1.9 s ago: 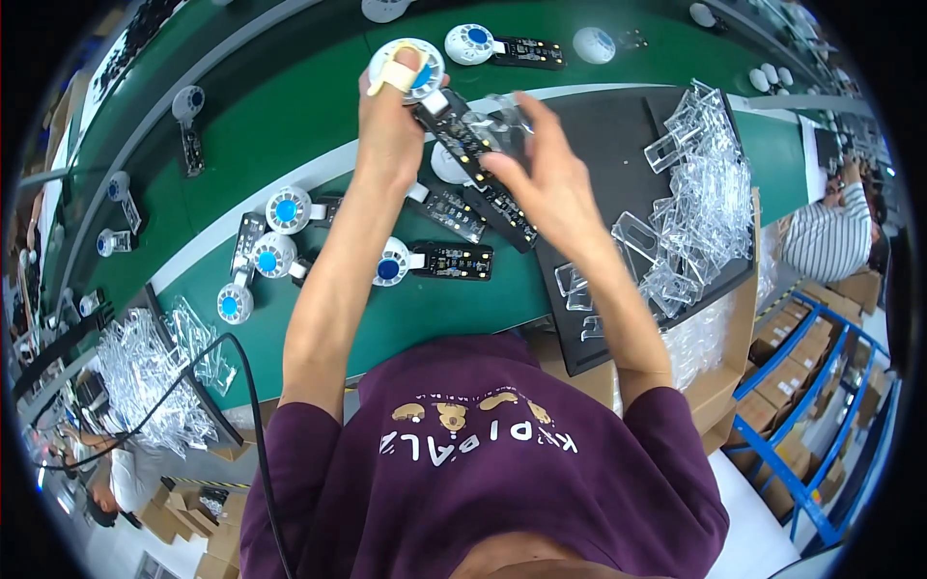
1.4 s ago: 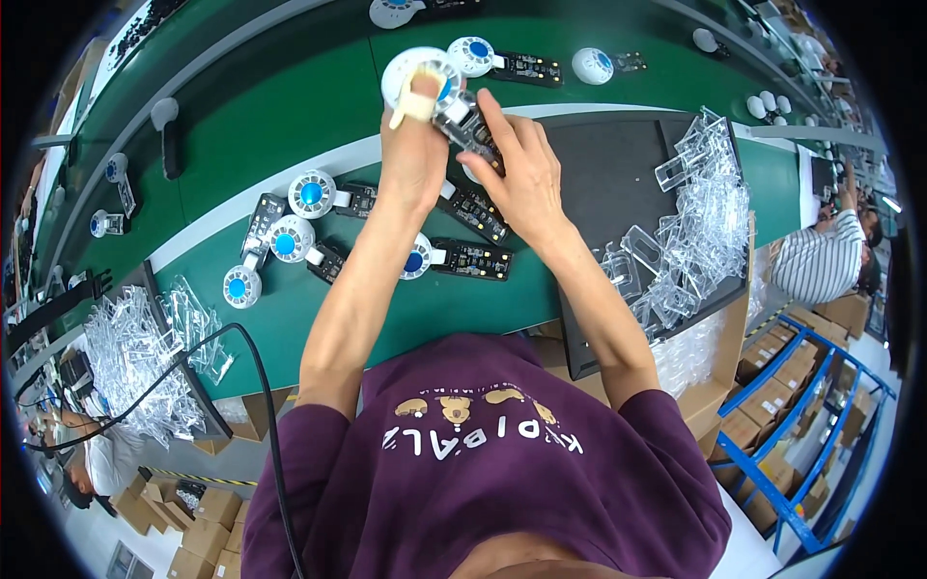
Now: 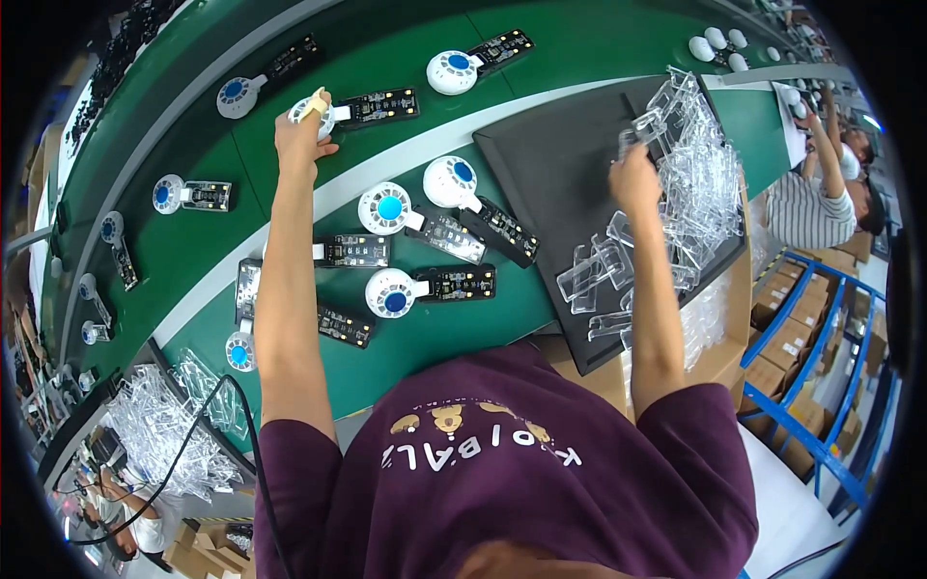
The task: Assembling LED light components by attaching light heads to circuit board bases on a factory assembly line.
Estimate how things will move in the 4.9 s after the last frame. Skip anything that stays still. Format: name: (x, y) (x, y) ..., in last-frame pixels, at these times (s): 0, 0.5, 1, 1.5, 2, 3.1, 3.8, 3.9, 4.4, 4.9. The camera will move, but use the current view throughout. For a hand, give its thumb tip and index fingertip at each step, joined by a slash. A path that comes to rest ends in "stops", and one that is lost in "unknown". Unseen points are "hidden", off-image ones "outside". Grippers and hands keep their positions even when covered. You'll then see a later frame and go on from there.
white LED head with black circuit board: (352, 110) (342, 119) (350, 148) (289, 189) (227, 113) (234, 82) stops
white LED head with black circuit board: (478, 61) (478, 61) (478, 61) (478, 61) (478, 61) (324, 140) (559, 133) stops
white LED head with black circuit board: hidden hidden outside outside outside outside outside outside outside (388, 21)
clear plastic cover: (637, 138) (545, 174) (365, 179) (311, 210) (244, 116) (252, 73) stops
left hand: (333, 98)/(309, 117) (314, 89)/(295, 95) (343, 98)/(316, 104) (313, 157)/(312, 141) (242, 95)/(237, 92) (207, 365)/(197, 369) (500, 151)/(540, 162) (534, 158)/(558, 164) (558, 127)/(518, 44) (384, 7)/(353, 39)
right hand: (615, 158)/(632, 153) (550, 191)/(561, 158) (402, 177)/(398, 123) (367, 154)/(369, 126) (305, 52)/(310, 72) (347, 155)/(359, 122) (600, 136)/(565, 110) (590, 122)/(531, 124) (606, 113)/(567, 104) (619, 128)/(664, 135)

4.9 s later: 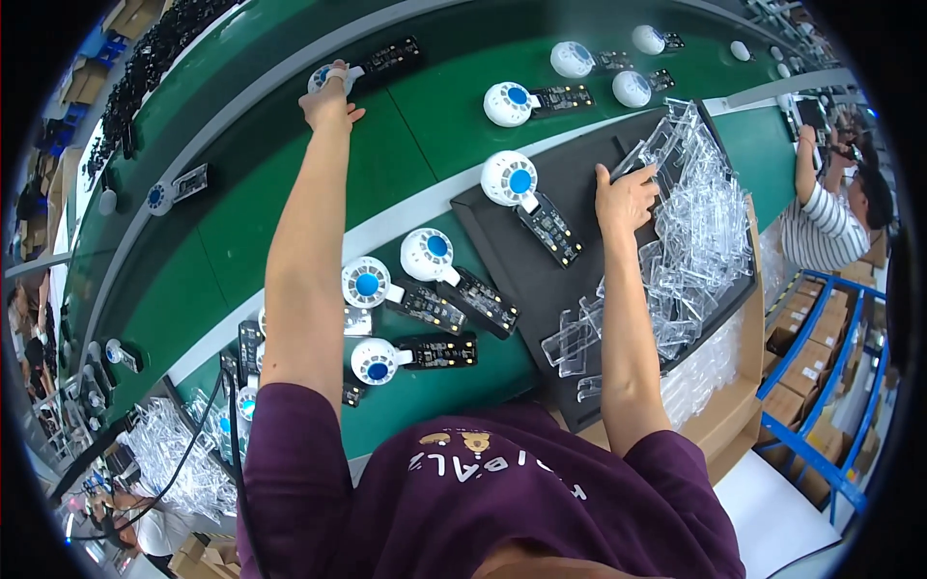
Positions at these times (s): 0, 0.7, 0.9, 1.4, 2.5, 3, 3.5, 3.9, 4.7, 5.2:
white LED head with black circuit board: (362, 68) (385, 179) (389, 190) (366, 218) (131, 326) stops
white LED head with black circuit board: (536, 101) (536, 101) (536, 101) (536, 101) (366, 163) (322, 203) (326, 228) (323, 224) (143, 301) (143, 301)
white LED head with black circuit board: (589, 59) (589, 59) (589, 59) (589, 59) (589, 59) (589, 59) (589, 59) (589, 59) (589, 59) (282, 161)
clear plastic cover: (633, 159) (400, 218) (396, 227) (400, 260) (178, 310) stops
clear plastic cover: hidden (633, 179) (633, 179) (633, 179) (593, 142) (363, 185) (376, 191) (384, 193) (197, 249) (197, 249)
clear plastic cover: hidden hidden hidden hidden hidden hidden hidden hidden (672, 141) (332, 143)
left hand: (350, 60)/(327, 92) (304, 131)/(329, 127) (317, 143)/(329, 143) (355, 222)/(373, 186) (340, 157)/(336, 168) (291, 185)/(280, 178) (299, 230)/(323, 194) (331, 219)/(329, 187) (261, 187)/(259, 205) (215, 180)/(206, 170)
right hand: (606, 167)/(655, 170) (435, 241)/(443, 177) (425, 247)/(425, 189) (429, 242)/(436, 189) (604, 137)/(597, 111) (374, 233)/(357, 173) (375, 254)/(349, 199) (432, 166)/(413, 177) (666, 164)/(663, 154) (341, 207)/(331, 141)

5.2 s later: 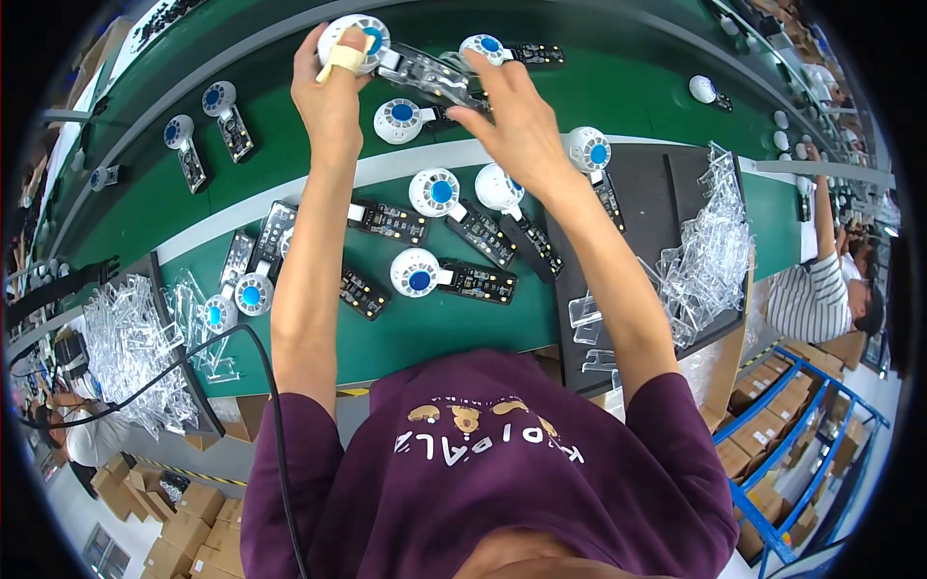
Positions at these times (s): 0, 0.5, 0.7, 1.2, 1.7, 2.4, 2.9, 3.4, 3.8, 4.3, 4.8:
white LED head with black circuit board: (398, 61) (422, 83) (405, 108) (497, 48) (444, 62) stops
white LED head with black circuit board: (426, 116) (426, 116) (426, 116) (426, 116) (296, 141) (394, 138) (418, 127) (420, 140) (384, 136) (384, 60) (376, 34)
white LED head with black circuit board: (510, 54) (510, 54) (510, 54) (510, 54) (510, 54) (510, 54) (510, 54) (510, 54) (510, 54) (510, 54) (221, 133)
clear plastic cover: (429, 74) (444, 96) (444, 117) (529, 58) (469, 72) stops
clear plastic cover: hidden hidden hidden hidden (714, 157) (686, 178) (660, 179) (436, 150) (414, 144) (421, 67) (397, 38)
left hand: (358, 35)/(330, 34) (389, 67)/(390, 54) (425, 83)/(434, 76) (429, 84)/(396, 65) (280, 149)/(258, 132) (362, 113)/(336, 103) (408, 99)/(373, 75) (399, 79)/(388, 79) (377, 111)/(400, 93) (382, 59)/(375, 59) (197, 137)/(195, 151)
right hand: (459, 110)/(477, 54) (444, 129)/(452, 70) (462, 113)/(468, 76) (579, 42)/(564, 58) (715, 151)/(723, 151) (698, 184)/(705, 176) (671, 198)/(679, 189) (460, 169)/(458, 111) (449, 155)/(441, 102) (470, 36)/(448, 62) (511, 49)/(514, 45)

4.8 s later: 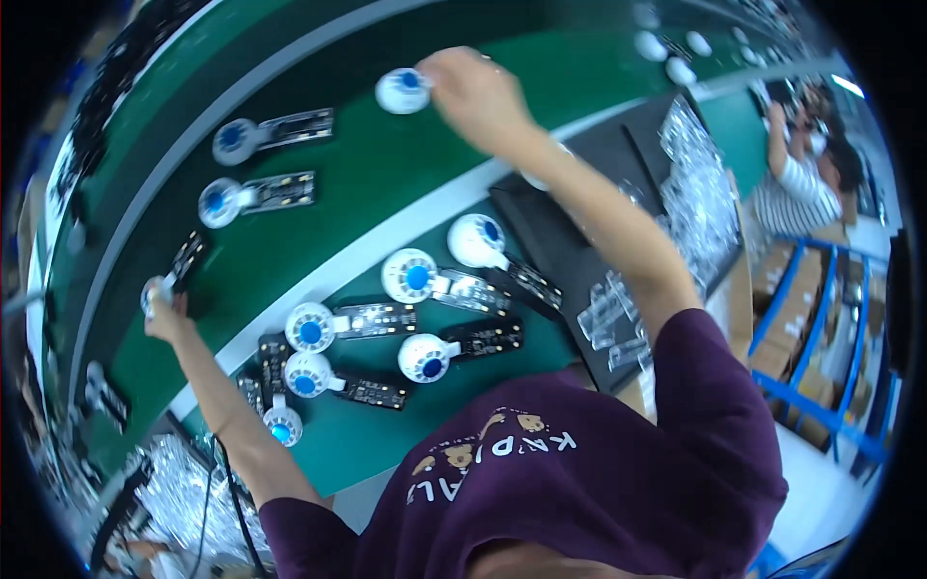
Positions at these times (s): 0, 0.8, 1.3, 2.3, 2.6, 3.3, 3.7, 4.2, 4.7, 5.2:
white LED head with black circuit board: (172, 275) (325, 229) (529, 270) (528, 265) (527, 280) (519, 314) (374, 114) (222, 211) stops
white LED head with black circuit board: (413, 87) (413, 87) (413, 87) (413, 87) (413, 87) (413, 87) (413, 87) (413, 87) (176, 262) (362, 177)
clear plastic cover: hidden (651, 165) (596, 149) (481, 192) (482, 201) (501, 206) (376, 113) (322, 116) stops
clear plastic cover: (623, 218) (623, 218) (623, 218) (623, 218) (623, 218) (623, 218) (623, 218) (641, 206) (523, 206) (393, 234)
left hand: (152, 283)/(156, 294) (199, 240)/(207, 199) (375, 188)/(411, 167) (469, 160)/(412, 156) (478, 170)/(415, 161) (490, 209)/(471, 186) (346, 84)/(342, 88) (159, 255)/(143, 298) (152, 246)/(139, 267) (324, 192)/(293, 181)
right hand: (431, 76)/(431, 69) (665, 130)/(670, 129) (624, 163)/(632, 143) (498, 236)/(512, 170) (493, 243)/(510, 180) (548, 177)/(522, 172) (554, 135)/(550, 143) (642, 204)/(643, 199) (531, 226)/(526, 182) (408, 251)/(405, 188)

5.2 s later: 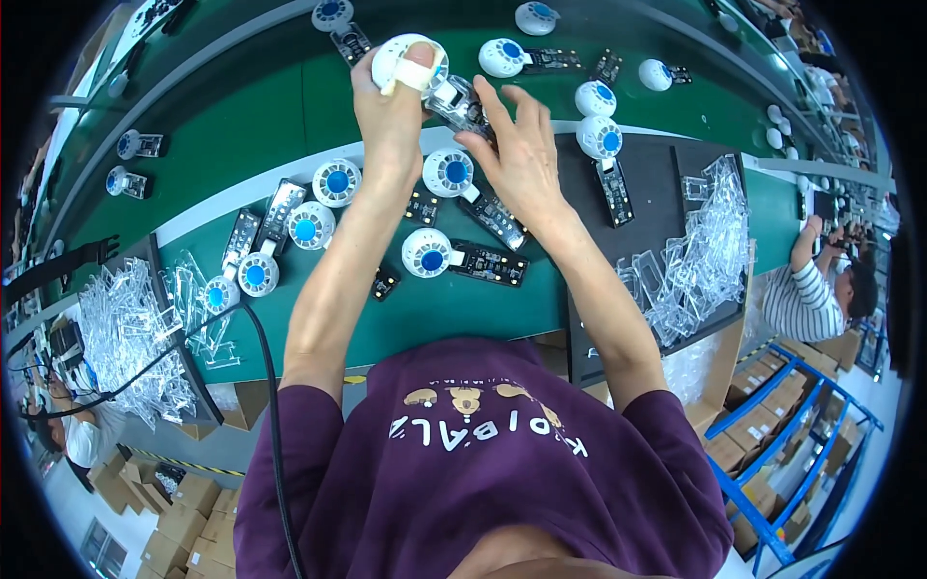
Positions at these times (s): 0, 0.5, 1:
white LED head with black circuit board: (439, 90) (459, 123) (407, 33)
clear plastic cover: (461, 107) (525, 142) (345, 82)
left hand: (428, 49)/(396, 48) (501, 103)/(487, 86) (344, 35)/(319, 50)
right hand: (462, 138)/(482, 87) (560, 116)/(534, 118) (612, 185)/(630, 162)

